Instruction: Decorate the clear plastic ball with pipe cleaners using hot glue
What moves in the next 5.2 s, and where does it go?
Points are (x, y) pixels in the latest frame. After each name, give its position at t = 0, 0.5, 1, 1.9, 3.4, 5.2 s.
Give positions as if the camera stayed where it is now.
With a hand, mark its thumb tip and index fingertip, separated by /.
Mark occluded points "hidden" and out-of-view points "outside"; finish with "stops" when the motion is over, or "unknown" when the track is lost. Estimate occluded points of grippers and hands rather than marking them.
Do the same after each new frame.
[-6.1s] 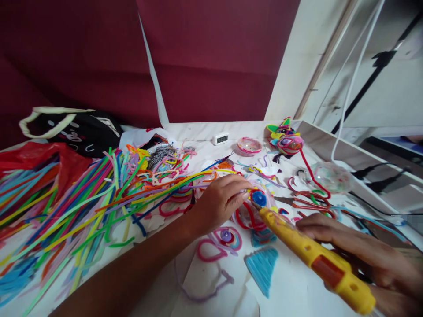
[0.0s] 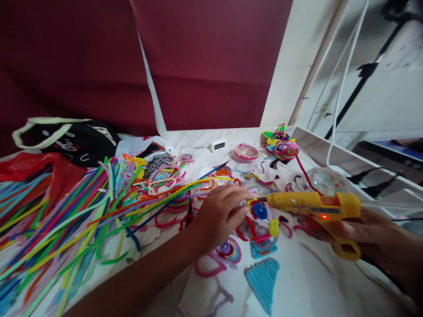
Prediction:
yellow hot glue gun: (321, 210) (323, 210) (322, 209) hidden (330, 216) outside

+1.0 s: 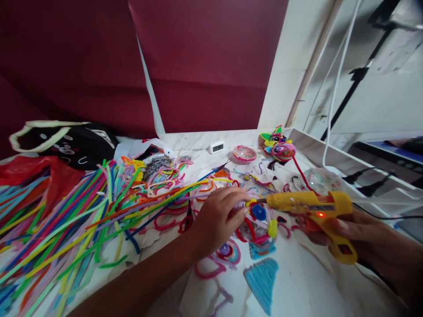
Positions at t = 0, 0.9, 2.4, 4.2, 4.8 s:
yellow hot glue gun: (317, 209) hidden (324, 215) outside (300, 299)

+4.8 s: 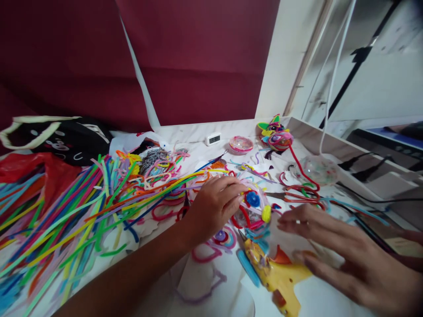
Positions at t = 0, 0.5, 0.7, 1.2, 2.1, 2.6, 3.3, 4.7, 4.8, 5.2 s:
right hand: (302, 259)/(278, 228) (261, 219)/(253, 195) (259, 222)/(250, 195) (262, 223)/(254, 197) (265, 221)/(259, 198) (265, 236)/(254, 218) (263, 235)/(254, 217) (277, 217)/(270, 219) (277, 215)/(272, 217) (289, 223)/(288, 232)

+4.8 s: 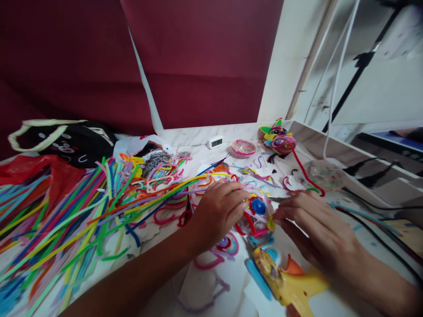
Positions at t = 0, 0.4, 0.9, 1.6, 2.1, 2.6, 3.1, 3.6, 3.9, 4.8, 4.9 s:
left hand: (245, 204)/(251, 199) (246, 203)/(252, 199) (246, 206)/(252, 198) (247, 205)/(252, 196) (251, 205)/(255, 194) (248, 202)/(257, 197) (249, 203)/(261, 197) (254, 203)/(265, 197) (256, 203)/(262, 199) (251, 202)/(258, 189) (246, 200)/(251, 175)
right hand: (283, 221)/(277, 224) (295, 230)/(295, 240) (324, 299)/(293, 274) (318, 274)/(288, 246) (282, 224)/(259, 208) (278, 225)/(257, 210) (303, 213)/(288, 195) (284, 226)/(264, 212) (276, 226)/(260, 212) (273, 226)/(257, 210) (274, 228)/(258, 211)

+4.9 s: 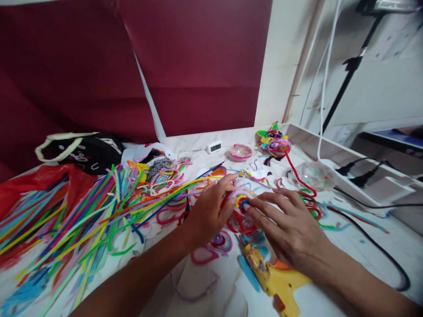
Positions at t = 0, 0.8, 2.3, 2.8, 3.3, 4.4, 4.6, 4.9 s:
clear ball with pipe cleaners, blue eyes and yellow nose: (243, 213) (243, 211) (244, 209) (242, 207) (242, 207) (236, 205) stops
left hand: (235, 201)/(238, 178) (236, 200)/(221, 162) (230, 194)/(215, 164) (230, 205)/(219, 179) (239, 223)/(219, 180) (217, 205)/(208, 179) (207, 192)/(202, 189) (207, 192)/(203, 195)
right hand: (260, 225)/(246, 210) (269, 220)/(250, 204) (254, 222)/(248, 184) (251, 221)/(247, 183) (266, 228)/(255, 183) (261, 217)/(257, 178) (264, 206)/(261, 177) (264, 203)/(263, 177)

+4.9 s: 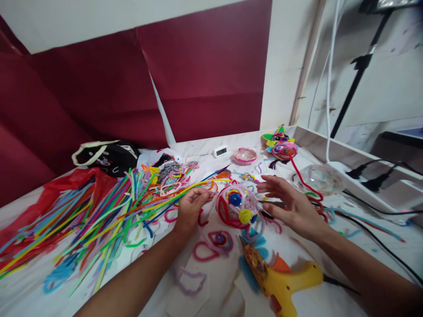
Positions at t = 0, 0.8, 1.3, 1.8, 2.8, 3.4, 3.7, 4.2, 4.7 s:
right hand: (263, 204)/(262, 179) (267, 195)/(269, 174) (271, 190)/(275, 172) (262, 174)/(259, 169) (249, 172)/(247, 169) (253, 170)/(249, 169) (252, 165)/(256, 168) (257, 173)/(261, 176) (272, 190)/(277, 196)

